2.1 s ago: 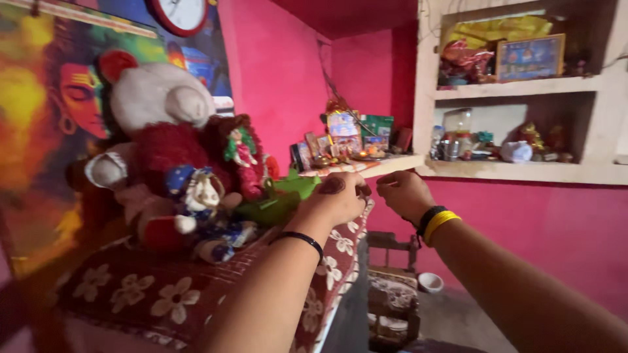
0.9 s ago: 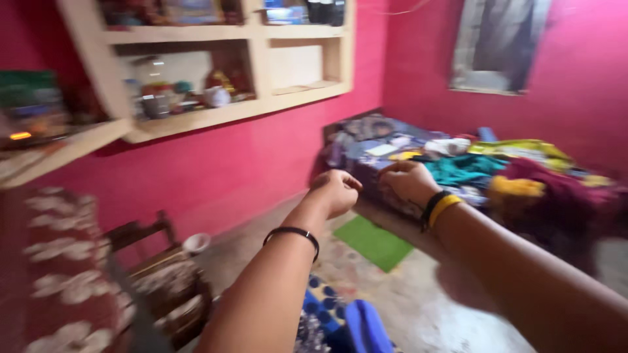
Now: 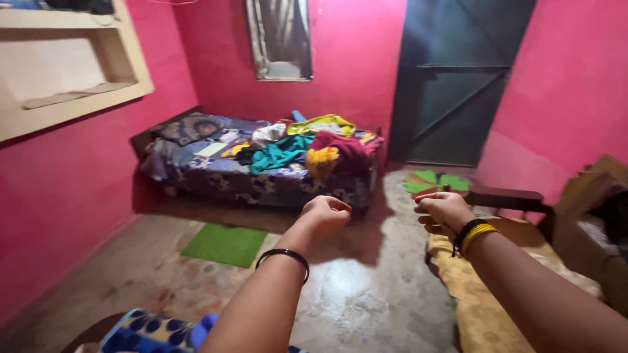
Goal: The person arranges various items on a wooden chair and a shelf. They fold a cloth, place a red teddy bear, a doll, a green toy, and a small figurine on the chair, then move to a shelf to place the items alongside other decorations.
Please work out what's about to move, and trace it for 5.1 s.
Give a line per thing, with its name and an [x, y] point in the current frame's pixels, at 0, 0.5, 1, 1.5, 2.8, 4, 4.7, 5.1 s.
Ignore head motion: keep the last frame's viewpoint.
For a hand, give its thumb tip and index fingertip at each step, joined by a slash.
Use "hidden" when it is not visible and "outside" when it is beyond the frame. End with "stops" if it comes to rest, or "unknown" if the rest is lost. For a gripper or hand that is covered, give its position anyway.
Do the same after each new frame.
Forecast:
left hand: [344, 214]/[347, 210] [442, 228]/[440, 225] [496, 264]/[493, 264] [510, 283]/[507, 285] [593, 337]/[606, 346] outside [490, 308]/[494, 310] [497, 311]/[499, 314]
right hand: [420, 202]/[416, 200] [526, 232]/[526, 236] [614, 319]/[620, 314] outside outside outside outside outside

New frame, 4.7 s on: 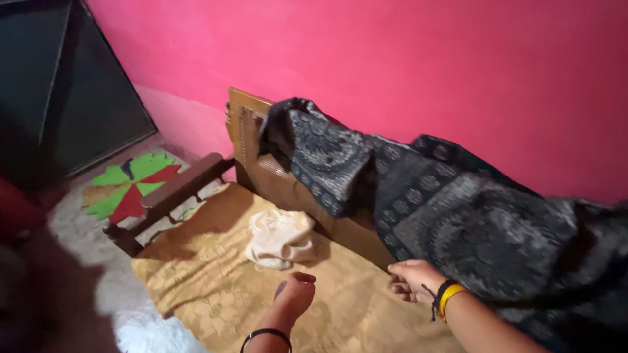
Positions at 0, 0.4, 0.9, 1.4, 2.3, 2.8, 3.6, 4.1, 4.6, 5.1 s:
left hand: [308, 286]/[310, 281] [313, 280]/[314, 277] outside outside outside outside outside outside outside [420, 344]/[414, 330]
right hand: [392, 267]/[392, 274] [411, 289]/[411, 293] outside outside outside outside outside outside [375, 350]/[369, 348] outside

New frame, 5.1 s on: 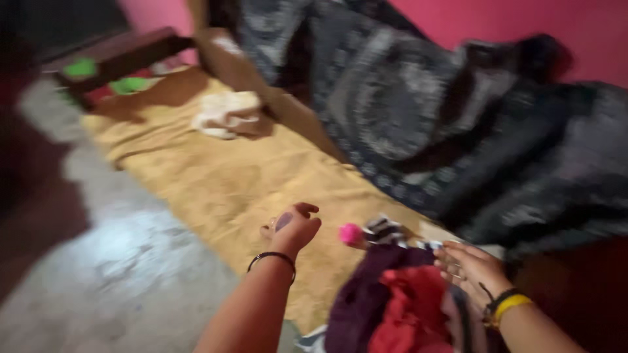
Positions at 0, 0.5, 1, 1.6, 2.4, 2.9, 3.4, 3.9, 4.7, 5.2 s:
red garment: [412, 310] [424, 324] [423, 313] [425, 214] [293, 312] [293, 312] [304, 230] [183, 175] [175, 191] outside
black and white striped garment: [457, 299] [457, 299] [446, 273] [439, 240] [368, 266] [244, 241] [223, 256] [248, 281] [195, 266] [99, 266]
dark purple garment: [365, 294] [365, 294] [365, 294] [365, 294] [365, 294] [365, 294] [365, 294] [365, 294] [338, 212] [88, 85]
left hand: [317, 222]/[316, 212] [438, 280]/[412, 263] [416, 226]/[405, 226] [382, 137]/[381, 137] [404, 352]/[323, 296] [175, 212]/[186, 200] [187, 226]/[151, 184] [234, 208]/[234, 188] [170, 217]/[163, 209] [36, 218]/[24, 199]
right hand: [452, 249]/[445, 244] [489, 296]/[485, 290] [450, 307]/[447, 305] [472, 234]/[483, 223] [403, 214]/[388, 210] [381, 261]/[371, 255] [338, 263]/[334, 263] [242, 174]/[227, 173] [367, 241]/[367, 248] [254, 52]/[247, 48]

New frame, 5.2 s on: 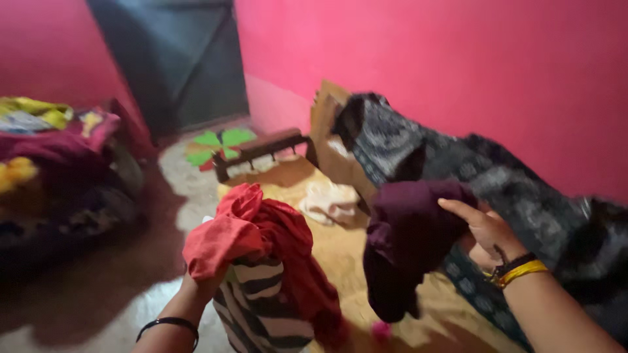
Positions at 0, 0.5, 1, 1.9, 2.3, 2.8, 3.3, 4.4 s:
red garment: [253, 240] [108, 145] [77, 88] outside outside outside outside outside
black and white striped garment: [257, 306] [155, 245] [141, 176] outside outside outside outside hidden
dark purple garment: [410, 235] [145, 155] [126, 66] outside outside outside outside outside
left hand: [232, 252]/[231, 237] [146, 159]/[154, 148] [113, 108]/[112, 96] outside outside outside outside [61, 47]/[66, 50]
right hand: [449, 203]/[437, 194] [172, 199]/[175, 143] [133, 115]/[129, 91] outside outside outside outside [107, 46]/[121, 48]

